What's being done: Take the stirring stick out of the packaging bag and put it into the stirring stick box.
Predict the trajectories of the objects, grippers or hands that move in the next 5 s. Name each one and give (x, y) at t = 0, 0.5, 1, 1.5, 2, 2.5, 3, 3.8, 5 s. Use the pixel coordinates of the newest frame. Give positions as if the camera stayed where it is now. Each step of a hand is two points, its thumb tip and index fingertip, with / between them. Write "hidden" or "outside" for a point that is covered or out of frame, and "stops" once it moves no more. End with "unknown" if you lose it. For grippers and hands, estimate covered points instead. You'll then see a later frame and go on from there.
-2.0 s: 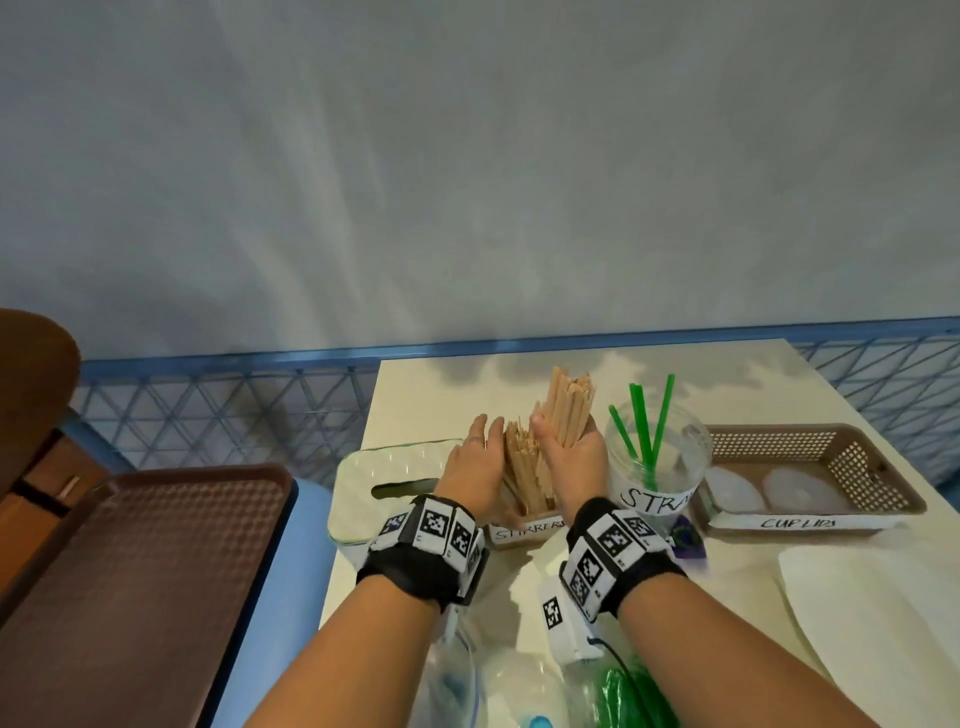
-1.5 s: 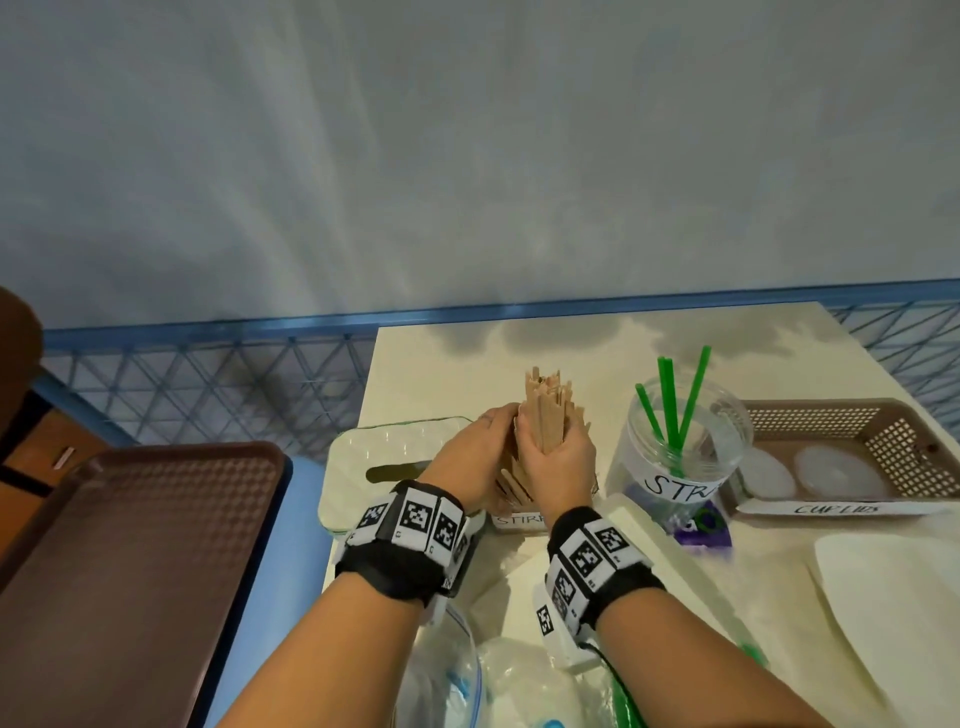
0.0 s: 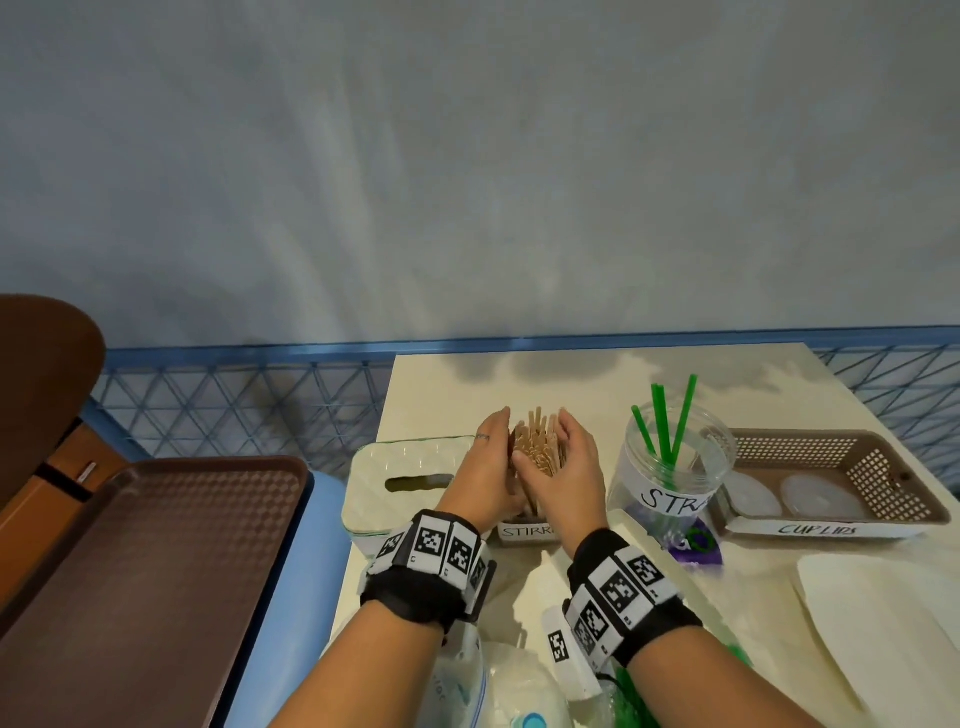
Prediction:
bunch of wooden stirring sticks: hidden hidden hidden outside outside outside (497, 701) (627, 518) (579, 460)
clear zip bag for stirring sticks: (456, 683) (456, 683) (409, 692) (394, 713) (407, 720) (422, 668) (419, 663) (361, 674) (361, 674)
left hand: (532, 493)/(508, 405) (399, 552)/(362, 495) outside (337, 710)/(346, 711) (375, 713)/(362, 702) (363, 632)/(364, 646) (341, 618)/(361, 630) (382, 485)/(354, 452) (532, 513)/(488, 425)
right hand: (517, 452)/(560, 408) (394, 642)/(406, 582) outside/(389, 716) outside/(437, 684) outside outside (485, 653)/(466, 686) (619, 464)/(610, 478) (568, 424)/(580, 411)

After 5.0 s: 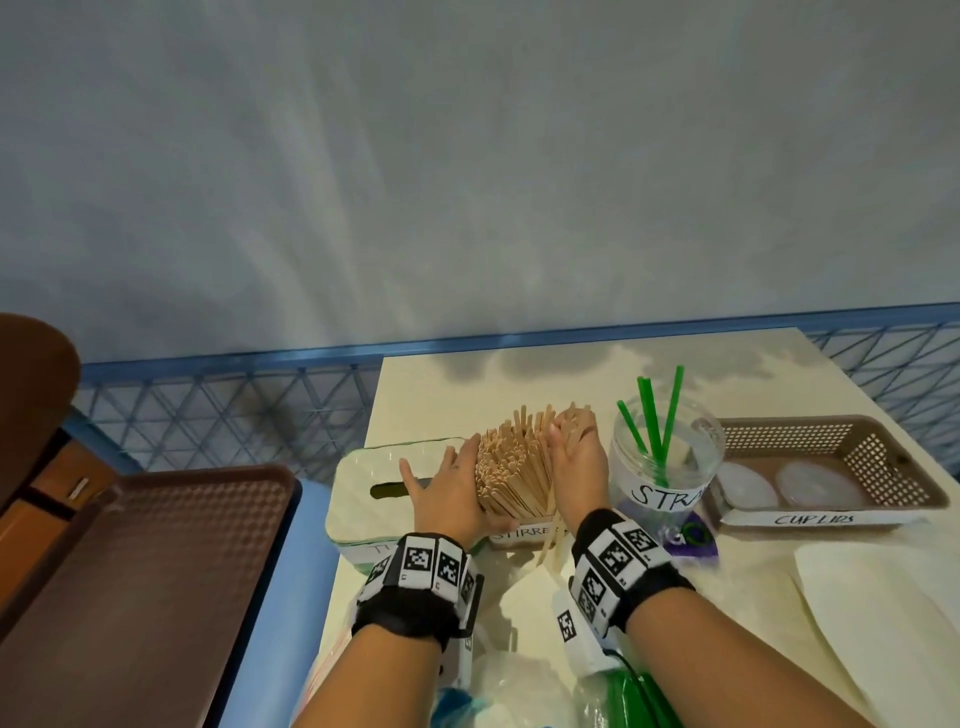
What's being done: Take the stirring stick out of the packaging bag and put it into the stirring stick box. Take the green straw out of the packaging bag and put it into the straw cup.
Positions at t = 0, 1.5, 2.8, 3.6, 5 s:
bunch of wooden stirring sticks: (567, 458) (542, 445) hidden hidden hidden
left hand: (521, 514)/(473, 425) (543, 512)/(491, 417) (540, 480)/(507, 410) (424, 673)/(390, 541) (190, 633)/(151, 686)
right hand: (553, 422)/(566, 407) (524, 438)/(550, 408) (532, 427)/(527, 404) (458, 534)/(453, 501) (476, 701)/outside

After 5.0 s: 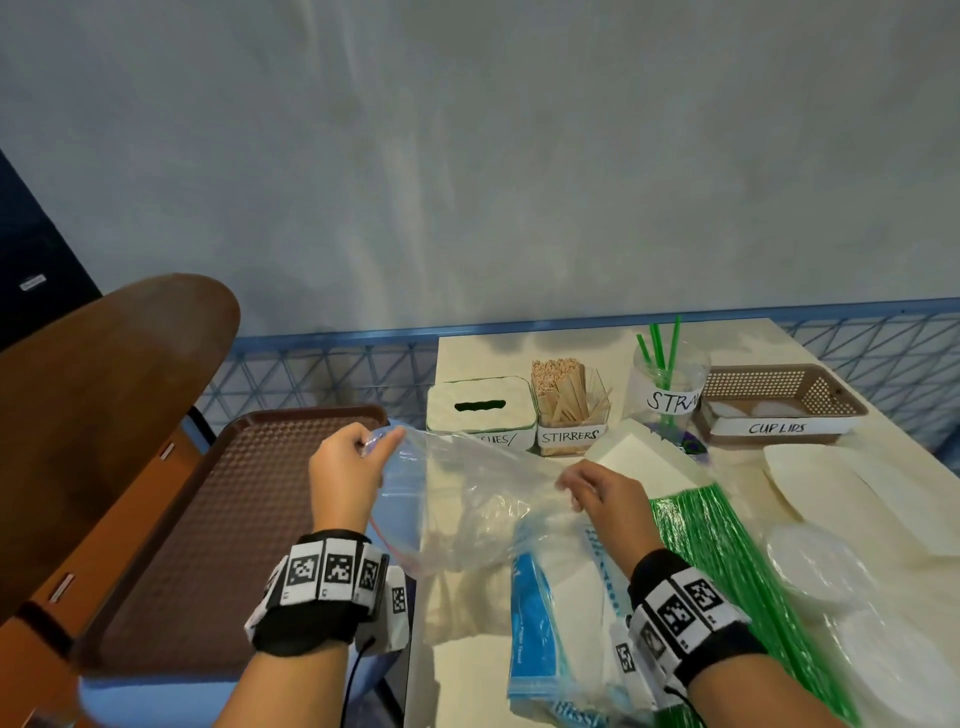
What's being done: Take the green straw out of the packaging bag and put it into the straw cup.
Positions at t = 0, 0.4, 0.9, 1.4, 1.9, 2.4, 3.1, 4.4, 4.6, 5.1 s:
clear zip bag for stirring sticks: (473, 503) (488, 493) (518, 432) (501, 464) (507, 428) (509, 435) (501, 453) (547, 509) (533, 628) outside
left hand: (400, 425)/(374, 459) (493, 420)/(485, 428) (431, 419)/(437, 417) (487, 392)/(463, 360) (483, 412)/(479, 423) (436, 395)/(436, 409) (445, 413)/(415, 417) (481, 505)/(461, 481) (480, 606)/(470, 632) (461, 710)/outside
right hand: (562, 475)/(555, 489) (510, 477)/(511, 459) (560, 416)/(600, 378) (504, 393)/(494, 405) (534, 367)/(499, 369) (591, 361)/(560, 352) (595, 368)/(622, 356) (612, 496)/(598, 495) (597, 691)/(568, 621) (605, 723)/outside

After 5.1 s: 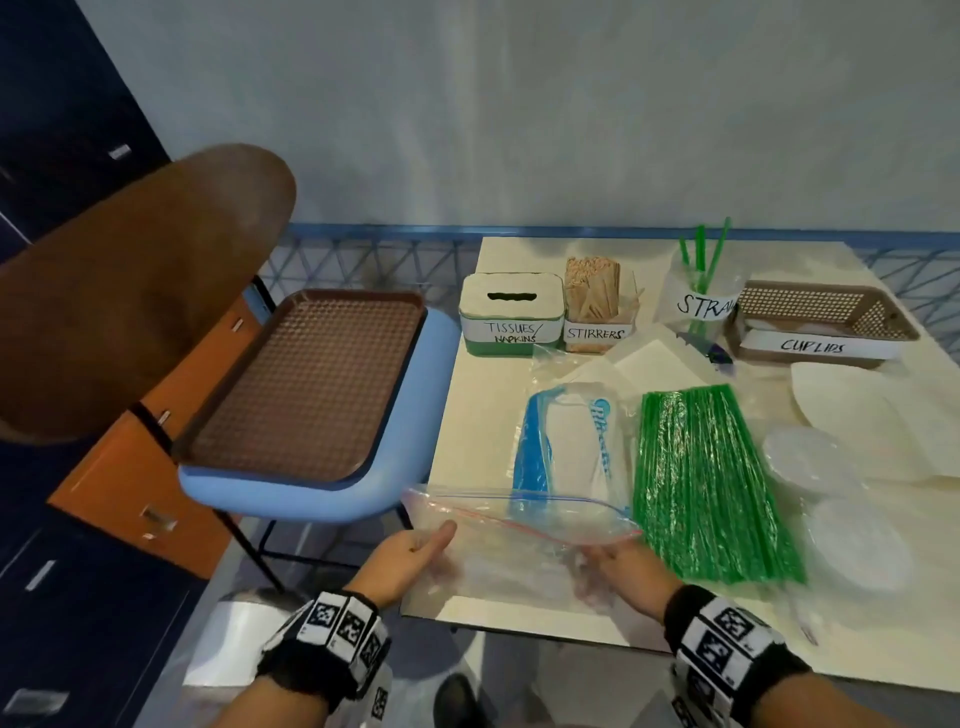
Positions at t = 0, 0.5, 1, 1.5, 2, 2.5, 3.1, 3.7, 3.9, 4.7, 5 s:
clear zip bag for stirring sticks: (518, 545) (522, 496) (532, 544) (524, 536) (527, 542) (539, 510) stops
zip bag of green straws: (708, 483) (708, 483) (708, 483) (708, 483) (708, 483) (708, 483) (679, 497) (671, 390) (657, 414) (688, 456) (698, 457)
left hand: (460, 517)/(451, 566) (450, 481)/(446, 517) (453, 549)/(454, 477) (524, 542)/(512, 495) (513, 541)/(483, 485) (525, 497)/(504, 467) (685, 467)/(630, 440) (689, 332)/(647, 334) (668, 368)/(649, 370) (733, 358)/(749, 368) (743, 361)/(749, 370)
right hand: (579, 550)/(569, 567) (590, 499)/(579, 504) (583, 541)/(630, 470) (502, 598)/(504, 515) (541, 566)/(554, 501) (549, 561)/(563, 498) (706, 441)/(739, 407) (704, 372)/(742, 330) (693, 378)/(705, 367) (728, 376)/(731, 362) (770, 365)/(781, 371)

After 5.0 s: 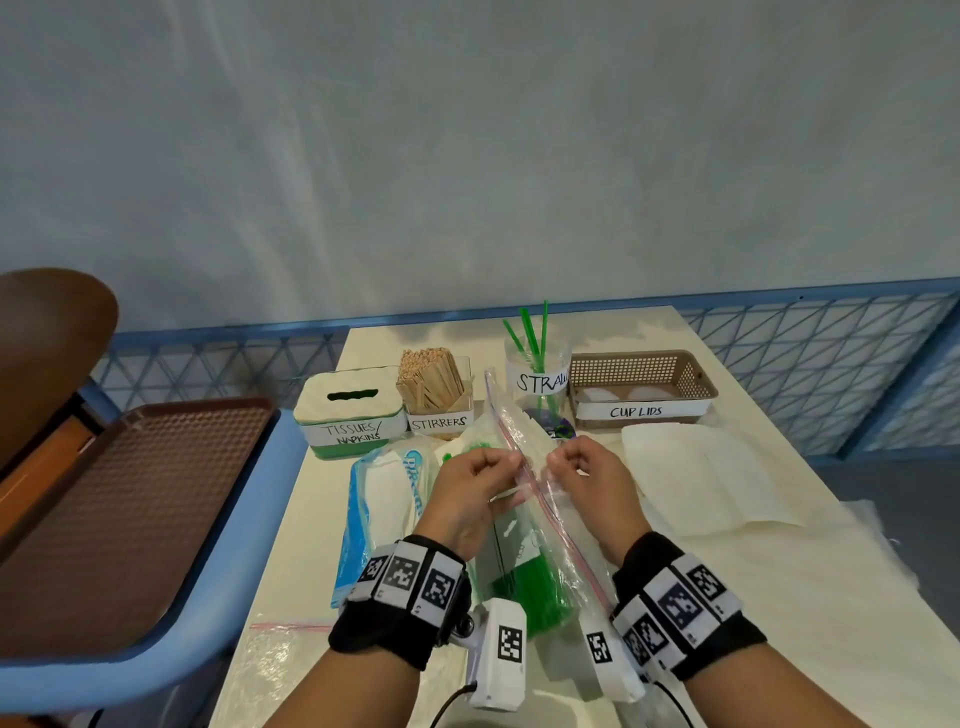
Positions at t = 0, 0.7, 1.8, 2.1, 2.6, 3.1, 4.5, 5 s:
zip bag of green straws: (525, 548) (527, 561) (531, 572) (533, 573) (516, 567) (515, 576) (544, 439) (489, 455)
left hand: (519, 456)/(521, 465) (524, 454)/(520, 462) (536, 472)/(525, 471) (527, 470)/(533, 482) (451, 458)/(459, 472) (480, 496)/(480, 492) (600, 488)/(602, 486) (452, 491)/(434, 472)
right hand: (548, 455)/(551, 463) (530, 463)/(521, 472) (541, 479)/(537, 488) (522, 486)/(527, 496) (612, 461)/(611, 470) (528, 473)/(525, 481) (564, 504)/(556, 490) (534, 483)/(523, 485)

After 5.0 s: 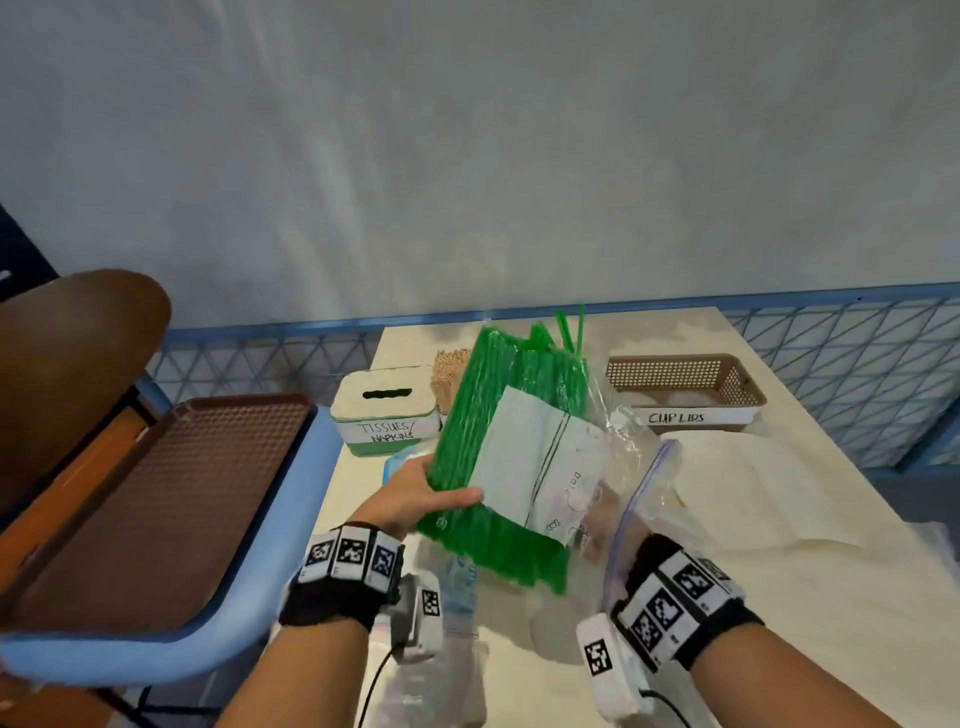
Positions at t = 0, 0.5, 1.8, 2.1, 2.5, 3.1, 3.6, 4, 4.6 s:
zip bag of green straws: (522, 458) (509, 482) (537, 526) (547, 531) (558, 533) stops
bunch of green straws: hidden hidden (725, 462) (730, 403) (749, 256) (600, 271) (572, 340) stops
left hand: (487, 495)/(467, 475) (515, 528)/(471, 482) (544, 557)/(488, 533) (540, 494)/(484, 457) (556, 358)/(513, 341) (580, 363)/(535, 325) (594, 363)/(561, 320) (592, 357)/(565, 298) (591, 359)/(558, 304)
right hand: (569, 490)/(558, 492) (523, 526)/(519, 509) (739, 530)/(740, 517) (702, 464)/(700, 447) (649, 315)/(663, 301) (557, 305)/(570, 299) (551, 320)/(566, 298) (556, 325)/(561, 296) (554, 320)/(596, 283)

